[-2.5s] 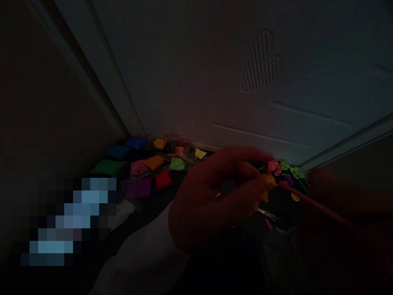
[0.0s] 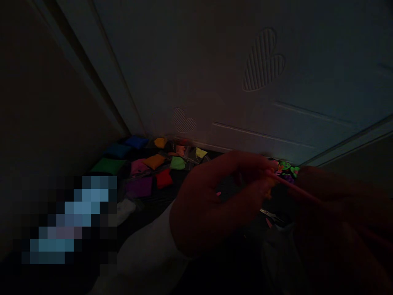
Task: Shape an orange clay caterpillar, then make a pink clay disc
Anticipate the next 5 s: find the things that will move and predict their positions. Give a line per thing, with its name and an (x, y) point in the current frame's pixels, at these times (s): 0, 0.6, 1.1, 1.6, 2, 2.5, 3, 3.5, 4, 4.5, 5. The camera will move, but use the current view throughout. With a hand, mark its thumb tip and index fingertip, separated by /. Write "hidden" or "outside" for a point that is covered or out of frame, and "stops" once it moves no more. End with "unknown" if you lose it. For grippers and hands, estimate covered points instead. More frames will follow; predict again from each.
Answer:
orange clay caterpillar: (268, 190) (257, 190) (239, 168) (250, 175) (250, 175) (261, 168) (255, 177) (256, 179) (256, 179) (257, 179) (258, 184)
thin pink sculpting stick: hidden hidden (252, 198) (256, 206) stops
left hand: (265, 187)/(278, 168) (257, 177)/(264, 150) (242, 157)/(244, 147) (250, 163)/(253, 154) (250, 167)/(250, 145) (245, 163)/(249, 151) (245, 182)/(259, 167) (246, 182)/(259, 169) (246, 180)/(255, 173) (250, 181)/(260, 169) (242, 180)/(258, 165)

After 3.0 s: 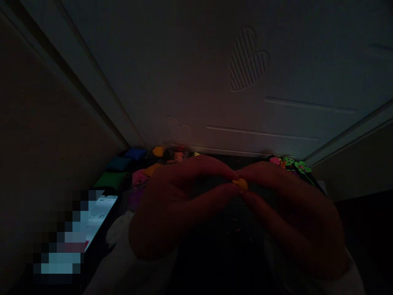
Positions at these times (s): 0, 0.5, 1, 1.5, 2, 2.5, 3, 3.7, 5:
orange clay caterpillar: (241, 185) (242, 188) (243, 187) (243, 188) (244, 193) (245, 193) (245, 195) (246, 190) (238, 183)
left hand: (232, 191)/(243, 175) (232, 191)/(243, 177) (232, 189)/(240, 181) (235, 190)/(244, 177) (229, 189)/(242, 173) (232, 190)/(246, 179) (234, 190)/(243, 177) (235, 182)/(243, 173) (211, 165)/(215, 144)
right hand: (246, 201)/(237, 179) (246, 202)/(240, 180) (246, 201)/(239, 180) (247, 200)/(240, 179) (249, 195)/(243, 181) (248, 194)/(243, 180) (250, 193)/(246, 179) (254, 188)/(249, 174) (241, 178)/(237, 171)

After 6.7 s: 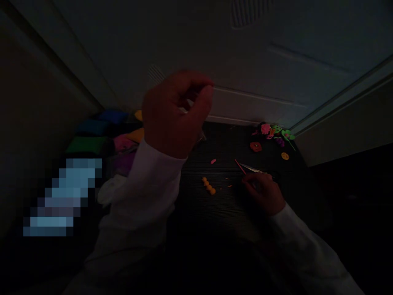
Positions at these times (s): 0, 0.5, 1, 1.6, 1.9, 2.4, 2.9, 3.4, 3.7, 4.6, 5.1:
left hand: (208, 92)/(213, 86) (205, 152)/(207, 149) (215, 165)/(220, 160) (214, 165)/(222, 162) (214, 164)/(222, 164) (213, 162)/(217, 160) (213, 161)/(215, 160) stops
right hand: (245, 184)/(243, 181) (223, 157)/(222, 155) (223, 165)/(220, 161) (221, 166)/(222, 154) (220, 167)/(221, 156) (231, 164)/(231, 162) (230, 188)/(225, 181) (230, 198)/(227, 196) (232, 207)/(226, 200) (235, 210)/(228, 195) (234, 211)/(226, 200)

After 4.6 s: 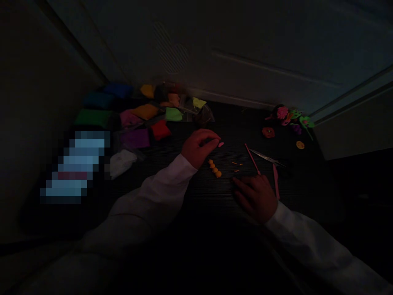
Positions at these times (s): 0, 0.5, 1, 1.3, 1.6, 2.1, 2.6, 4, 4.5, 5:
orange clay caterpillar: (215, 168) (215, 168) (215, 168) (215, 168) (215, 168) (218, 165) (235, 159) (266, 141) hidden (311, 79)
tiny orange clay strip: (236, 170) (236, 170) (236, 170) (236, 170) hidden hidden hidden hidden (338, 82) (325, 80)
left hand: (218, 141)/(220, 140) (219, 141)/(221, 140) (219, 140)/(221, 141) (219, 140)/(221, 140) (215, 137)/(217, 139) (213, 136)/(214, 135) (233, 157)/(233, 149) (264, 154)/(263, 143) (306, 111)/(303, 83) unknown
right hand: (239, 194)/(234, 179) (239, 195)/(231, 183) (239, 193)/(233, 180) (243, 188)/(237, 176) (235, 185)/(234, 178) (223, 175)/(225, 167) (235, 173)/(237, 161) (296, 133)/(298, 131) unknown

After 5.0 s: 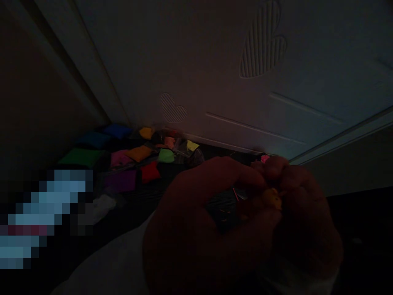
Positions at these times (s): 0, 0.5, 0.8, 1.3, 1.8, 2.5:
orange clay caterpillar: (272, 202) (268, 199) (268, 199) (267, 199) (265, 199) (257, 213)
tiny orange clay strip: (283, 193) (282, 192) (281, 191) (279, 188) (276, 188) (269, 207)
right hand: (290, 193)/(286, 189) (287, 190)/(285, 189) (286, 190)/(285, 190) (280, 190)/(280, 191) (291, 187)/(282, 182) (271, 212)/(271, 198)

